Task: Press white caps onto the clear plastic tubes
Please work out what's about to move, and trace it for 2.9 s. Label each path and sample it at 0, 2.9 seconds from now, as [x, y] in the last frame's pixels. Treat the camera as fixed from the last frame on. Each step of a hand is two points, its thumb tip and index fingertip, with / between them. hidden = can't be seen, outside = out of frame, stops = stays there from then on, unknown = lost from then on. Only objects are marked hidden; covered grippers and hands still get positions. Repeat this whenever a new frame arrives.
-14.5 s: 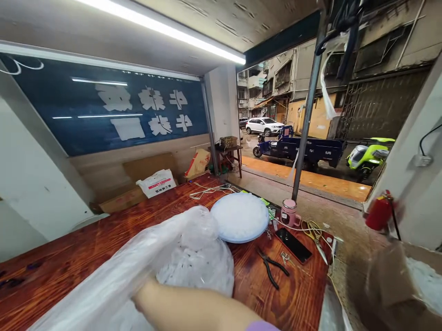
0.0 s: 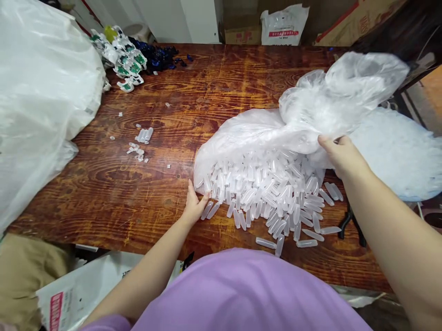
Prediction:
large translucent plastic bag: [311, 115] [287, 114]
pile of clear plastic tubes: [269, 191] [254, 181]
left hand: [209, 193]/[190, 180] [210, 153]/[207, 144]
right hand: [318, 137]/[324, 138] [275, 71]/[272, 75]

